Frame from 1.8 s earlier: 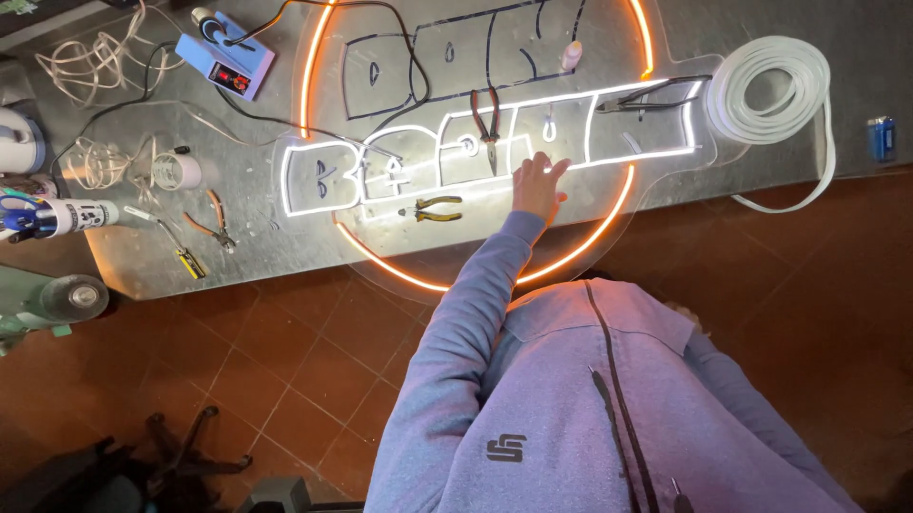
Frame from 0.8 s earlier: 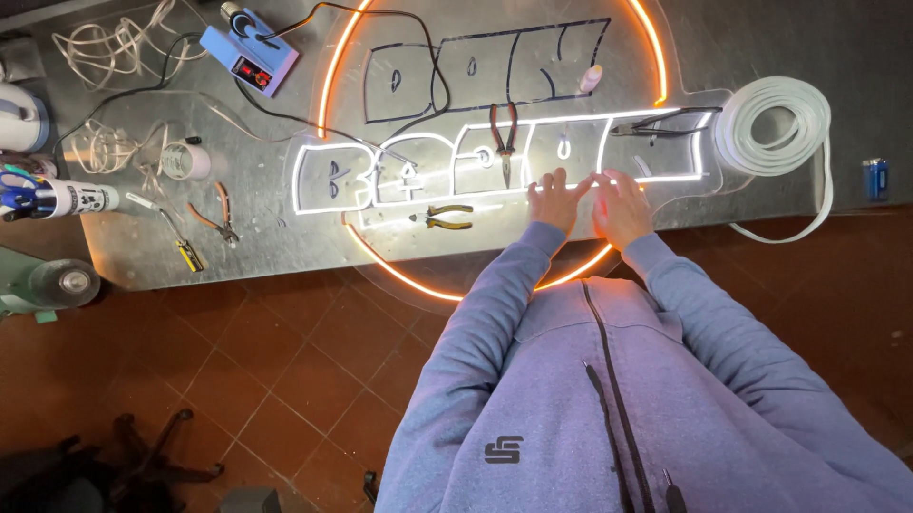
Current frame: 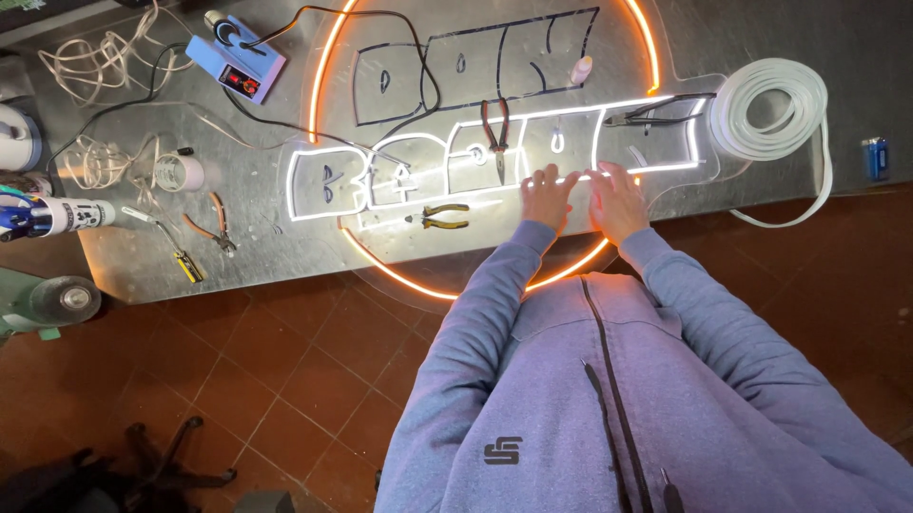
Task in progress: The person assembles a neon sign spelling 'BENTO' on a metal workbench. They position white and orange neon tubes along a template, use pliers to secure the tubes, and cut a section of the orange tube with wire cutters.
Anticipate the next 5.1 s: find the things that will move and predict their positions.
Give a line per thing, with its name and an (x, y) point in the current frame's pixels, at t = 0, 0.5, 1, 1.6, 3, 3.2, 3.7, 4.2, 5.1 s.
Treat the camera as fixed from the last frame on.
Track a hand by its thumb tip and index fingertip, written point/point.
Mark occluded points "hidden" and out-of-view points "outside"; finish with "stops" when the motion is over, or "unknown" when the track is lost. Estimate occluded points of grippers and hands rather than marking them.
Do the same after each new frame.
left hand: (566, 210)/(575, 178) (559, 204)/(569, 180) (556, 202)/(566, 181) (559, 197)/(561, 186) (555, 199)/(556, 184) (556, 199)/(556, 183) (561, 192)/(568, 176) (567, 190)/(577, 170) (565, 199)/(584, 167)
right hand: (596, 192)/(587, 174) (591, 188)/(588, 176) (577, 194)/(577, 181) (569, 197)/(573, 187) (565, 200)/(570, 182) (566, 201)/(568, 182) (571, 197)/(572, 175) (604, 140)/(600, 129) (666, 117)/(658, 97)

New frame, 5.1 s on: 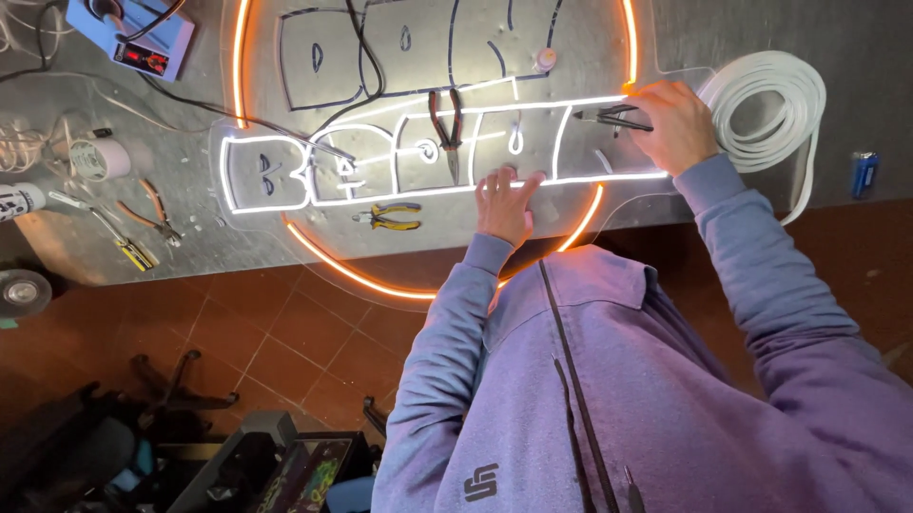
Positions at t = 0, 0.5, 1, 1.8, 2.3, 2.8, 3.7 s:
black-handled cutting pliers: (625, 117) (681, 53) (694, 58) stops
small glue bottle: (545, 61) (545, 61) (547, 74) (580, 169) (567, 171) (582, 166) (712, 85)
right hand: (641, 124)/(633, 98) (688, 69)/(676, 38) (544, 93)/(542, 64) (577, 177)/(570, 168) (571, 167)/(564, 173) (590, 168)/(580, 159) (695, 97)/(713, 74)

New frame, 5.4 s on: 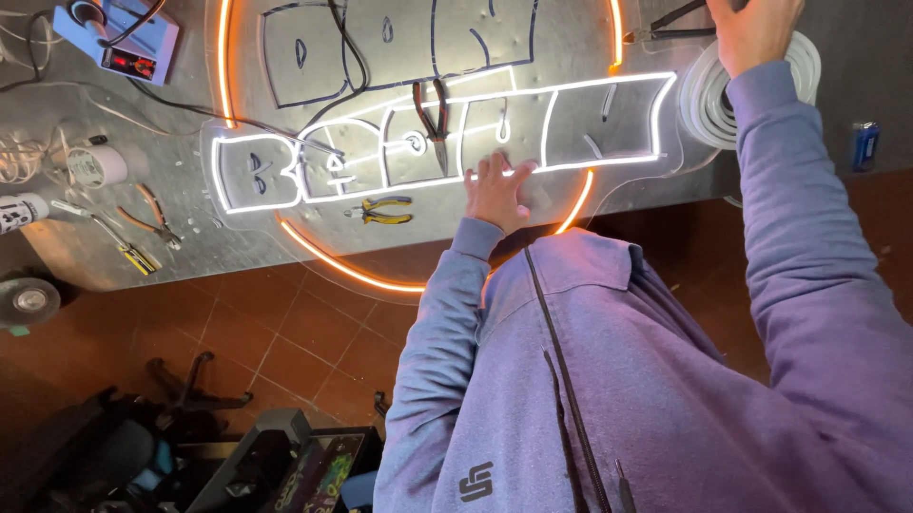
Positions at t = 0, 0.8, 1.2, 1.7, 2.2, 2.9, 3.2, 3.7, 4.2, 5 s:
black-handled cutting pliers: (673, 24) (673, 24) (673, 24) (673, 24) (673, 24) (682, 32) (625, 58) (538, 99) (507, 101) (495, 100)

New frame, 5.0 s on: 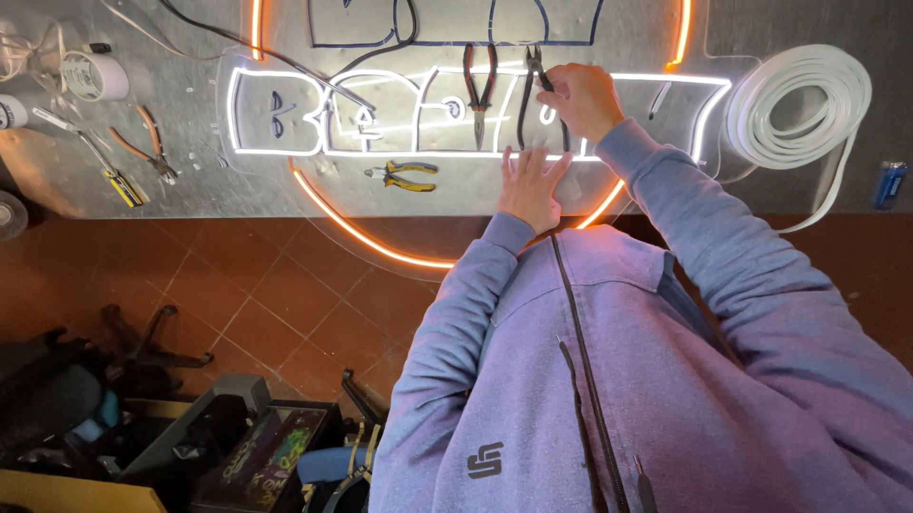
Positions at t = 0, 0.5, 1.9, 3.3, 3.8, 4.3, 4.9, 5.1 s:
left hand: (546, 200)/(566, 154) (546, 199)/(564, 152) (531, 179)/(538, 127) (527, 127)/(527, 104) (526, 134)/(527, 110) (525, 143)/(523, 115) (504, 171)/(509, 149) (509, 171)/(513, 148)
right hand: (544, 99)/(546, 90) (547, 95)/(560, 91) (554, 104)/(567, 87) (572, 119)/(573, 98) (573, 123)/(575, 104) (576, 132)/(582, 113) (554, 171)/(553, 150) (554, 170)/(551, 150)

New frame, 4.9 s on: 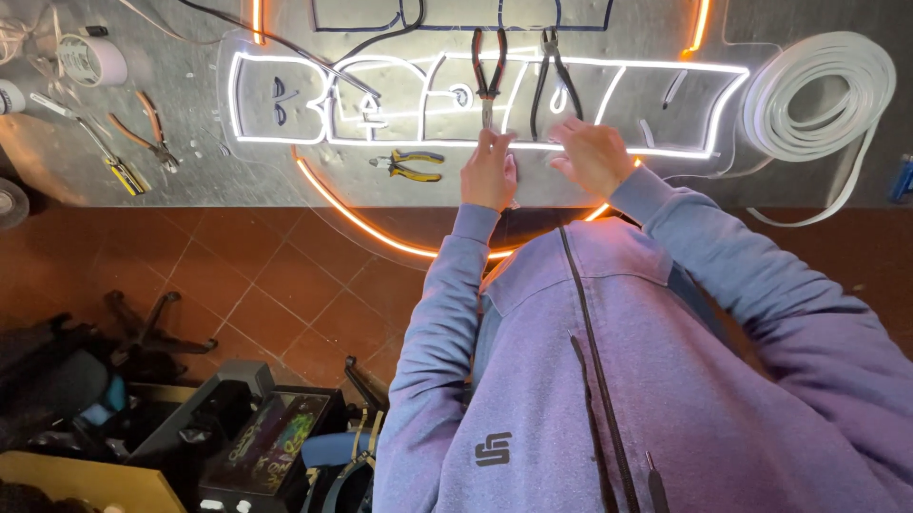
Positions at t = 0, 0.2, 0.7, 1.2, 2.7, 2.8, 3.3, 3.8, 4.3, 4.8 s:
left hand: (507, 161)/(513, 138) (513, 160)/(517, 137) (510, 155)/(517, 139) (515, 148)/(521, 137) (513, 159)/(524, 129) (511, 160)/(522, 129) (489, 193)/(490, 170) (415, 213)/(412, 195) (407, 211)/(405, 194) (413, 207)/(411, 191)
right hand: (558, 160)/(558, 140) (558, 159)/(555, 140) (560, 155)/(554, 142) (558, 150)/(549, 140) (573, 157)/(563, 132) (577, 155)/(569, 131) (565, 159)/(553, 134) (550, 154)/(540, 125) (550, 156)/(542, 120) (550, 162)/(544, 126)

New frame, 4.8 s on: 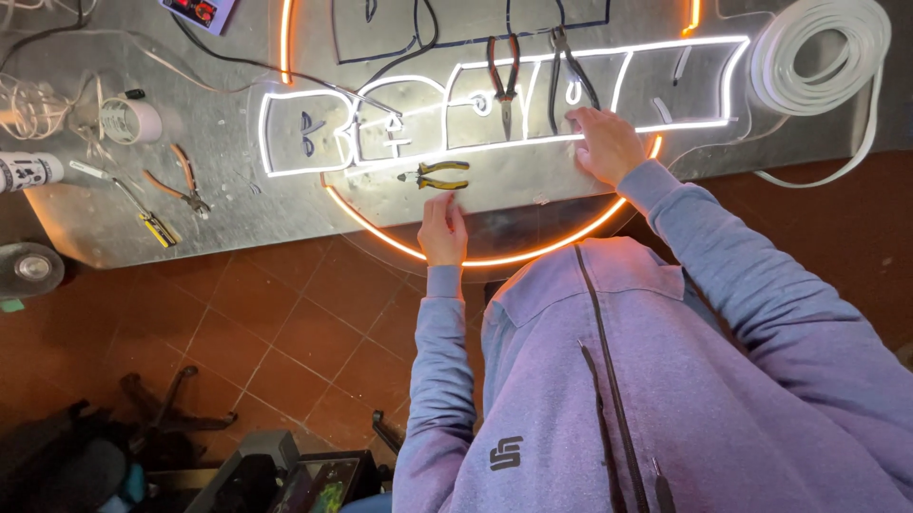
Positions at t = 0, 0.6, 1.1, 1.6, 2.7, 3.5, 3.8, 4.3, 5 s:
orange-handled wire cutters: (184, 188) (184, 188) (184, 188) (184, 188) (184, 188) (158, 177) (147, 161) (186, 161) (186, 161)
left hand: (457, 209)/(455, 193) (466, 206)/(466, 190) (481, 207)/(483, 192) (491, 213)/(493, 201) (330, 236)/(326, 227) (180, 187)/(155, 185) (162, 176)/(143, 176) (197, 179)/(169, 171) (220, 216)/(200, 201)
right hand: (583, 151)/(572, 118) (586, 159)/(575, 127) (673, 166)/(674, 149) (651, 171)/(649, 159) (586, 193)/(589, 187) (646, 256)/(649, 250) (652, 281)/(653, 274) (618, 240)/(629, 234) (629, 268)/(640, 268)

